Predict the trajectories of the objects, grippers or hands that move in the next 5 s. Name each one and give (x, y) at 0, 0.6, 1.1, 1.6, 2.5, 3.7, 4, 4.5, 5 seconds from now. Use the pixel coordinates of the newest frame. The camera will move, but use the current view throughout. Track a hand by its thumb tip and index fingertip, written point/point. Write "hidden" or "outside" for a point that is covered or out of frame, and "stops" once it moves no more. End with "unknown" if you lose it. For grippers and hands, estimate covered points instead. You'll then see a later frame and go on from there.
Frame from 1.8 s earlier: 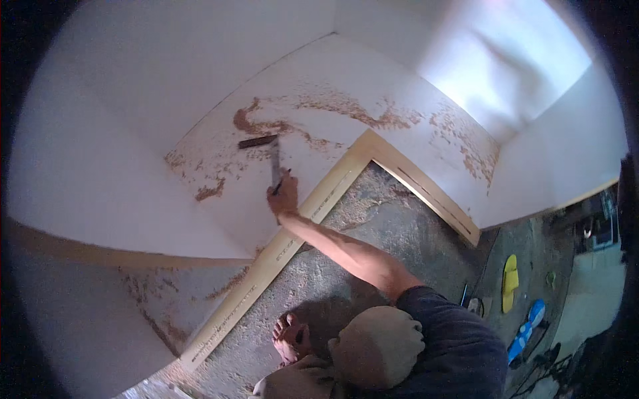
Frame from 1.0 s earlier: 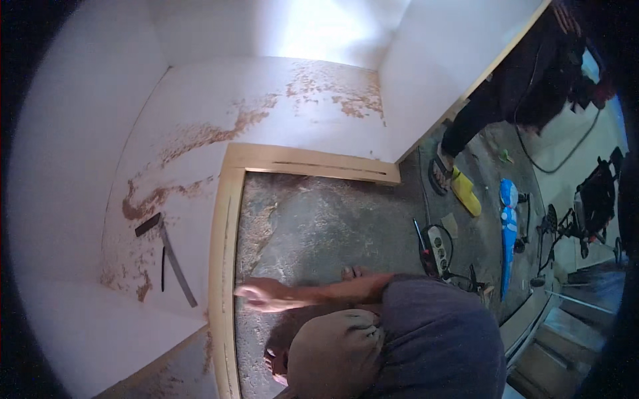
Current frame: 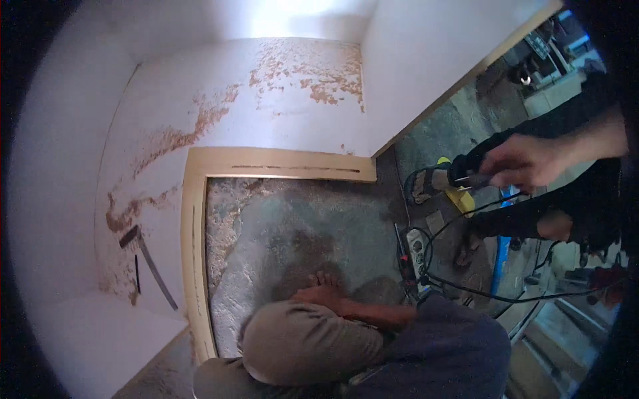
red corded angle grinder: (607, 289) (607, 289) (607, 289) (504, 320) (470, 328) (212, 303) (277, 270) (286, 269) (270, 303)
left hand: (271, 329)/(260, 323) (268, 325)/(261, 317) (263, 318)/(258, 310) (264, 318)/(259, 311) (265, 327)/(262, 320) (274, 325)/(273, 319) (288, 321)/(285, 307) outside outside
right hand: (299, 302)/(305, 284) (305, 292)/(306, 281) (362, 294)/(363, 288) (491, 319)/(494, 299) (480, 325)/(483, 319) (311, 357)/(308, 343) (335, 315)/(335, 304) (313, 268)/(311, 261) (292, 269)/(290, 264)

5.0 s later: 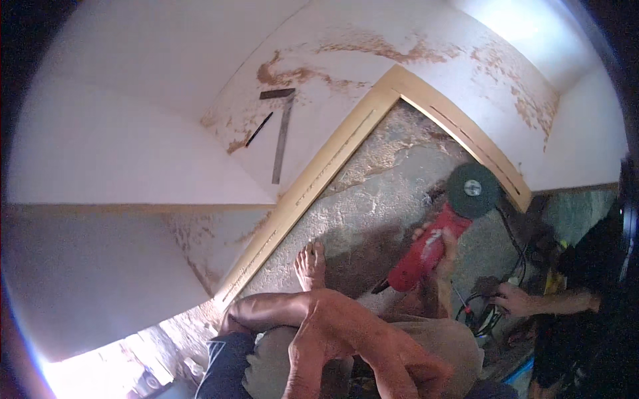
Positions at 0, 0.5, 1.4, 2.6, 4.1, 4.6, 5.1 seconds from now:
red corded angle grinder: (441, 234) (399, 250) (438, 221) (439, 233) (424, 216) (424, 220) (430, 220)
left hand: outside outside (383, 264)/(382, 233) (416, 281)/(413, 244) (400, 265)/(403, 238) (402, 268)/(403, 242) (411, 269)/(412, 245)
right hand: (432, 227)/(431, 222) (387, 241)/(390, 234) (404, 227)/(444, 194) (433, 231)/(429, 223) (503, 311)/(506, 315) (504, 303)/(508, 302) (505, 291)/(506, 292)

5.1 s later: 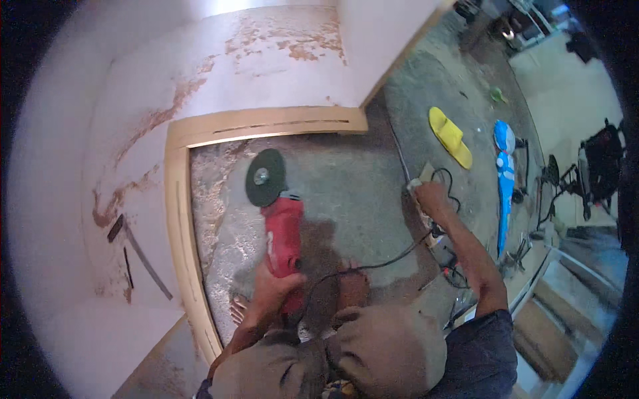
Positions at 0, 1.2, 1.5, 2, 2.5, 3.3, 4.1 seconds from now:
red corded angle grinder: (283, 227) (226, 242) (253, 230) (243, 245) (241, 245) (211, 190) (201, 167)
left hand: (302, 278)/(289, 258) (256, 283)/(245, 254) (270, 277)/(263, 249) (266, 296)/(240, 267) (259, 311)/(230, 261) (239, 252)/(202, 225) (215, 218)/(192, 207)
right hand: (416, 195)/(418, 194) (209, 242)/(215, 237) (238, 232)/(245, 226) (229, 246)/(235, 243) (227, 243)/(232, 238) (203, 187)/(208, 181) (194, 162)/(200, 161)

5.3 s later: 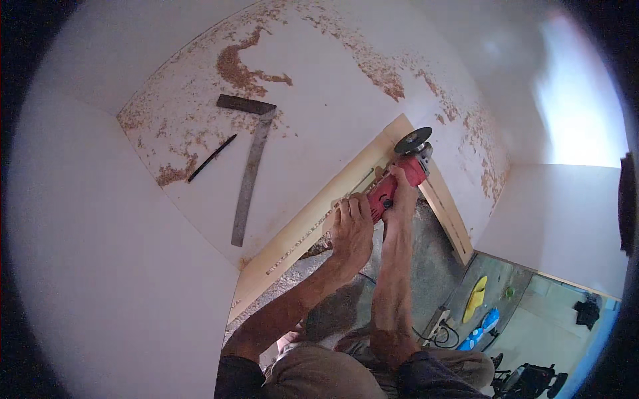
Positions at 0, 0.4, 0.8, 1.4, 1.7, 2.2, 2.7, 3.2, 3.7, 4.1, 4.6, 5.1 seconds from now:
red corded angle grinder: (397, 180) (398, 179) (397, 178) (398, 178) (398, 178) (397, 178) (396, 179) (394, 179) (393, 181) (390, 184) (387, 187) (383, 191)
left hand: (363, 224)/(359, 195) (361, 223)/(358, 195) (360, 223)/(356, 195) (361, 224)/(356, 194) (361, 224)/(357, 195) (360, 223)/(356, 196) (361, 223)/(357, 196) (361, 227)/(355, 197) (355, 230)/(352, 200) (352, 231)/(349, 203) (349, 234)/(346, 205) (342, 239)/(339, 210)
right hand: (390, 168)/(392, 169) (391, 167)/(392, 168) (390, 167)/(390, 169) (391, 168)/(391, 170) (391, 167)/(392, 168) (391, 167)/(392, 167) (389, 167)/(389, 168) (386, 168)/(389, 169) (383, 171)/(384, 171) (380, 175)/(384, 173) (378, 177)/(382, 175) (372, 182)/(375, 182)

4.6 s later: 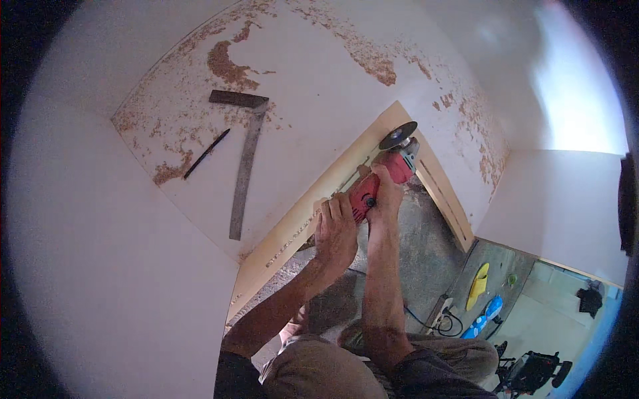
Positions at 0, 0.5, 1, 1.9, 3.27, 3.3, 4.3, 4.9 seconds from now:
red corded angle grinder: (383, 176) (379, 180) (376, 183) (371, 189) (370, 190) (371, 190) (379, 183) (384, 179)
left hand: (347, 224)/(343, 194) (340, 229)/(336, 200) (337, 234)/(333, 204) (331, 241)/(326, 210) (332, 246)/(324, 214) (333, 246)/(325, 214) (340, 235)/(336, 205) (347, 231)/(343, 201)
right hand: (374, 166)/(378, 163) (368, 170)/(371, 170) (365, 174)/(369, 173) (358, 181)/(364, 177) (359, 181)/(366, 179) (359, 181)/(366, 179) (369, 174)/(375, 171) (376, 167)/(380, 167)

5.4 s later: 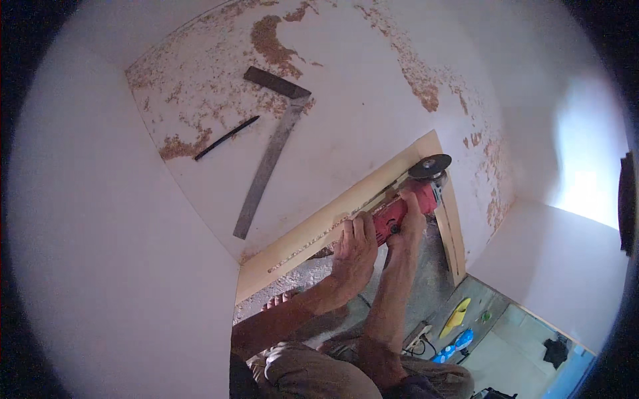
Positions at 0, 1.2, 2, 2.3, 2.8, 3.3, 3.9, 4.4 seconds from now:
red corded angle grinder: (410, 202) (416, 201) (413, 201) (406, 206) (401, 211) (397, 214) (390, 218) (393, 219)
left hand: (361, 247)/(363, 215) (370, 245)/(372, 211) (368, 242)/(366, 212) (357, 252)/(359, 215) (348, 256)/(350, 221) (344, 259)/(346, 223) (338, 264)/(340, 229) (339, 264)/(345, 231)
right hand: (403, 192)/(404, 190) (410, 189)/(409, 189) (407, 189)/(405, 190) (401, 192)/(401, 190) (394, 198)/(398, 193) (388, 201)/(389, 199) (383, 207)/(385, 204) (388, 207)/(389, 206)

